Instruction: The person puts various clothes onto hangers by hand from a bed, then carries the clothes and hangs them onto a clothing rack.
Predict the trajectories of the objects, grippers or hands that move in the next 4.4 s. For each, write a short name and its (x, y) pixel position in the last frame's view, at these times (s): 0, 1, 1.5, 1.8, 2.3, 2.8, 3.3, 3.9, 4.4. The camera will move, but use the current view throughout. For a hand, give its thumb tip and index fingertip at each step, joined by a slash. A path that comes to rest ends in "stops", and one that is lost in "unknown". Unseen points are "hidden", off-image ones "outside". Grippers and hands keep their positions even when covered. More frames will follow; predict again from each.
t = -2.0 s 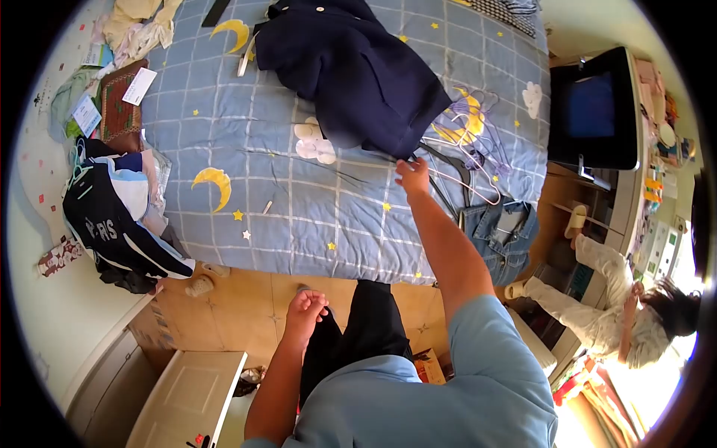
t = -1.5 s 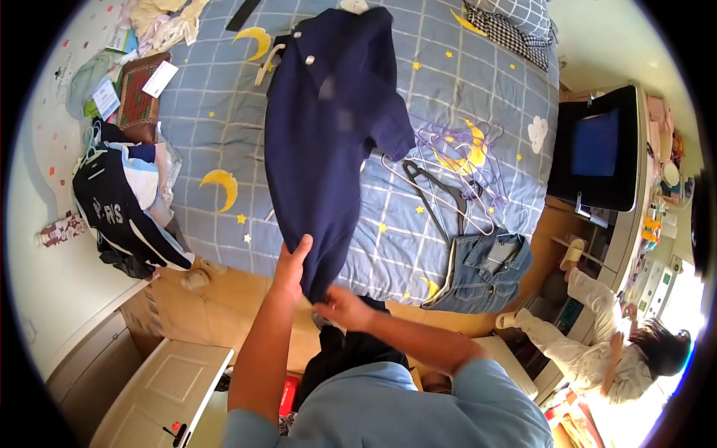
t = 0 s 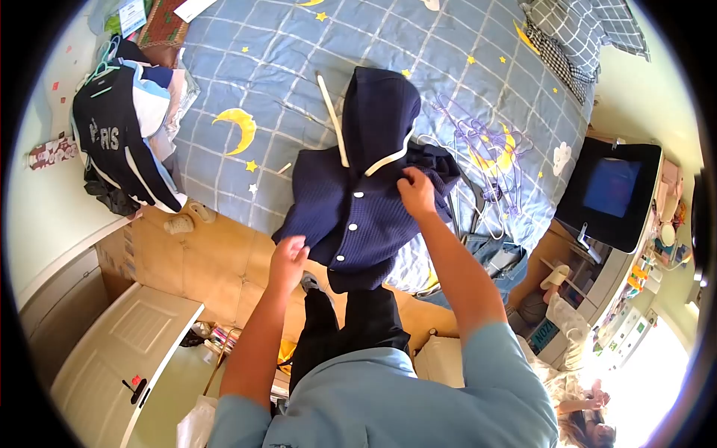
navy hooded cardigan: (358, 196) (379, 191) (372, 205) (372, 203) (348, 217) (311, 259) (309, 303) (284, 280) (318, 293)
white clothes hanger: (462, 174) (462, 174) (455, 155) (447, 153) (483, 173) (348, 371) (322, 423) (341, 423) (372, 433)
left hand: (307, 249)/(301, 239) (332, 165)/(337, 161) (325, 208)/(321, 198) (317, 204)/(315, 196) (275, 229)/(271, 204) (218, 358)/(205, 336) (227, 412)/(215, 406) (256, 420)/(241, 411) (263, 402)/(252, 394)
right hand: (402, 179)/(402, 177) (488, 182)/(488, 180) (472, 185)/(485, 174) (469, 179)/(476, 178) (494, 216)/(494, 203) (365, 405)/(356, 391) (329, 447)/(325, 434) (326, 440)/(323, 429) outside/(377, 445)

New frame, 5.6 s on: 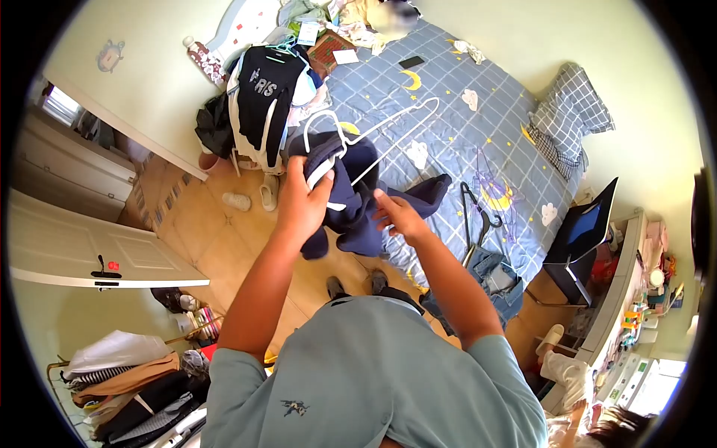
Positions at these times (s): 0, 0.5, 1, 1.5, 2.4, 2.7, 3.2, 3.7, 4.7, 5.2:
navy hooded cardigan: (353, 207) (337, 230) (357, 202) (354, 210) (358, 206) (340, 205) (339, 194) (290, 161) (210, 149) (239, 102)
white clothes hanger: (356, 143) (308, 199) (327, 218) (315, 220) (313, 237) (297, 206) (291, 171) (236, 123) (169, 115) (236, 51)
left hand: (329, 172)/(315, 165) (287, 223)/(277, 213) (307, 241)/(308, 227) (302, 229)/(298, 213) (310, 235)/(304, 233) (308, 203)/(296, 198) (302, 169)/(287, 162) (201, 151)/(199, 138) (166, 168)/(159, 164) (190, 97)/(191, 99)
right hand: (378, 192)/(376, 211) (379, 184)/(371, 178) (420, 148)/(371, 164) (405, 165)/(376, 175) (394, 160)/(398, 159) (335, 231)/(334, 221) (361, 185)/(364, 170) (269, 127)/(268, 112) (163, 93)/(165, 83) (240, 32)/(245, 29)

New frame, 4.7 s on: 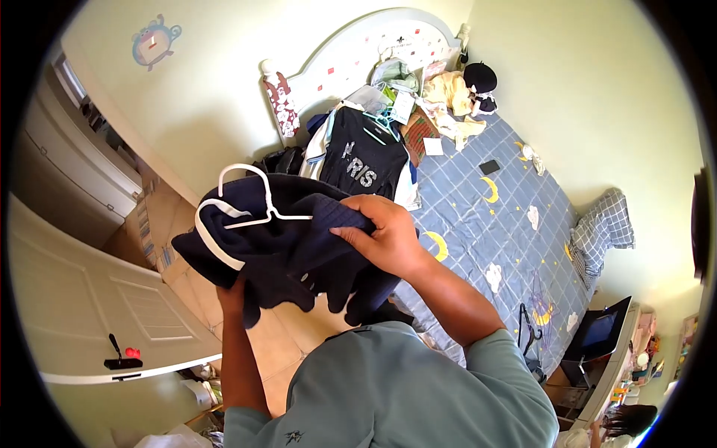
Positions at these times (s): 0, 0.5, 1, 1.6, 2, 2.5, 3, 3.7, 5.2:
navy hooded cardigan: (297, 249) (328, 184) (353, 177) stops
white clothes hanger: (269, 211) (356, 123) (379, 107) stops
bunch of purple and black hangers: (534, 316) (534, 316) (534, 316) (534, 316) (534, 316) (534, 316) (534, 316) (534, 316) (526, 330)
left hand: (243, 277)/(225, 263) (281, 169)/(276, 168) (335, 162)/(325, 161) (368, 177)/(368, 179) (406, 246)/(405, 248) (468, 323)/(466, 323) (513, 373)/(509, 373) (515, 369)/(512, 371) (530, 361)/(526, 361)
right hand: (339, 232)/(343, 209) (397, 115)/(399, 110) (402, 129)/(409, 120) (409, 195)/(412, 189) (433, 283)/(435, 278) (474, 350)/(473, 345) (507, 396)/(505, 395) (530, 334)/(530, 336) (535, 350)/(533, 352)

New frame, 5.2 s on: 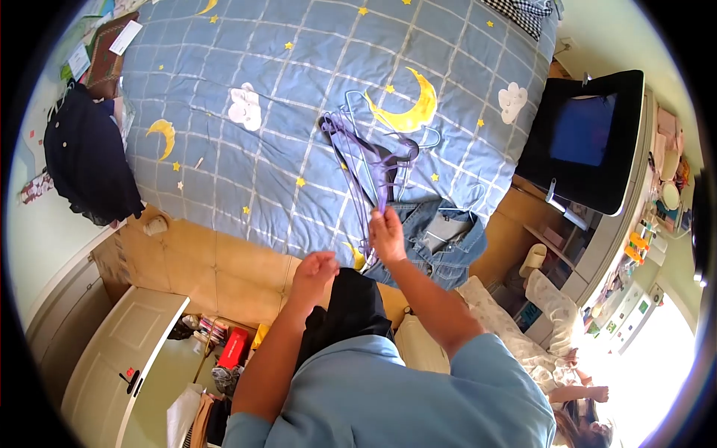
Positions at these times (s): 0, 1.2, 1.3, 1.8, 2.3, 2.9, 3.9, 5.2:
white clothes hanger: (55, 109) (55, 109) (55, 109) (55, 109) (55, 109) (55, 109) (55, 109) (52, 188)
denim garment on a pale blue hanger: (435, 241) (422, 271) (425, 286) (307, 355) (172, 355) (106, 321) (63, 214) (52, 198)
left hand: (332, 262)/(333, 256) (380, 293)/(379, 271) (391, 310)/(395, 293) (258, 414)/(250, 404) (154, 403)/(147, 399) (89, 352)/(84, 355) (35, 220)/(36, 216) (33, 185)/(35, 183)
right hand: (375, 213)/(373, 217) (435, 270)/(435, 271) (418, 306)/(420, 307) (267, 421)/(265, 427) (173, 405)/(150, 407) (77, 338)/(72, 336) (43, 177)/(43, 165) (42, 145)/(45, 143)

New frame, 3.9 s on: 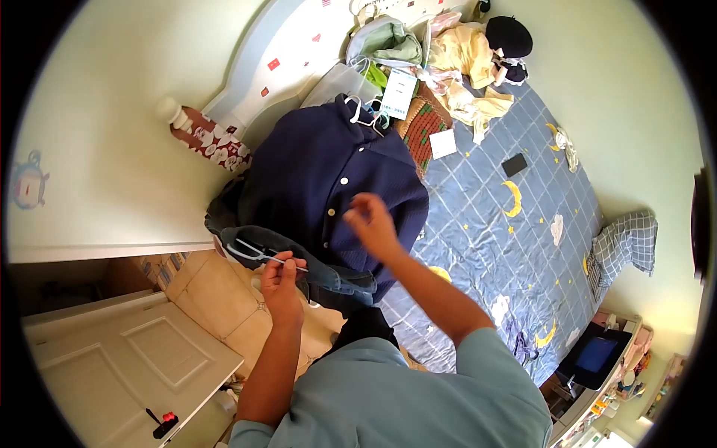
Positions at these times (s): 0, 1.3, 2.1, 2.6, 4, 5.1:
navy hooded cardigan: (334, 190) (337, 215) (318, 228) (267, 331) outside outside
white clothes hanger: (361, 116) (277, 202) (258, 245) (219, 334) outside outside
denim garment on a pale blue hanger: (300, 271) (282, 192) (226, 217) (181, 403) outside outside
black PARIS jacket on a green hanger: hidden (355, 136) (316, 162) (213, 371) outside outside
left hand: (290, 262)/(290, 255) (310, 195)/(308, 191) (275, 237)/(275, 233) (217, 405)/(216, 398) outside outside
right hand: (348, 217)/(357, 199) (379, 174)/(378, 173) (355, 172)/(354, 175) (226, 399)/(224, 390) outside outside

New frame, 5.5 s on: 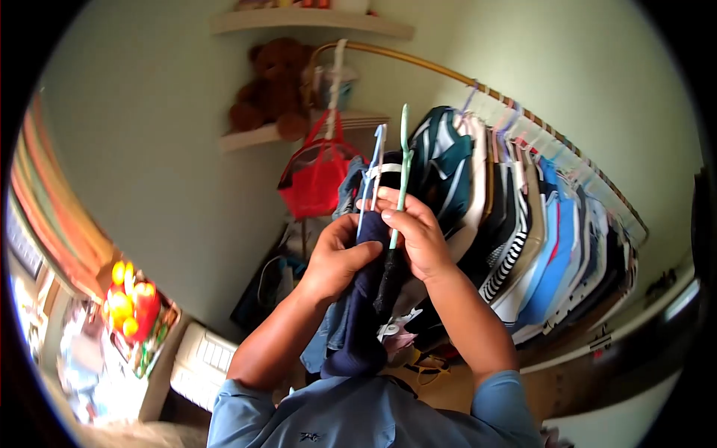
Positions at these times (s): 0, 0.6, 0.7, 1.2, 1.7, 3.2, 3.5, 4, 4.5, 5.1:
navy hooded cardigan: (361, 297) (390, 221) (400, 210) (416, 191) (409, 199) (476, 339) hidden hidden hidden hidden
white clothes hanger: (378, 170) (415, 86) (413, 84) (417, 88) (446, 79) hidden hidden hidden hidden hidden
denim garment on a pale blue hanger: (336, 269) (353, 218) (355, 211) (369, 201) (382, 192) hidden hidden hidden hidden hidden
black PARIS jacket on a green hanger: (392, 280) (436, 212) (440, 202) (449, 190) (449, 190) hidden hidden hidden hidden hidden
left hand: (377, 247)/(378, 226) (411, 148)/(413, 140) (410, 143)/(410, 135) (416, 137)/(415, 130) (449, 106)/(444, 109) outside outside outside outside unknown
right hand: (387, 213)/(375, 192) (449, 114)/(437, 117) (442, 105)/(432, 110) (452, 125)/(468, 115) (426, 136)/(443, 120) outside outside outside unknown

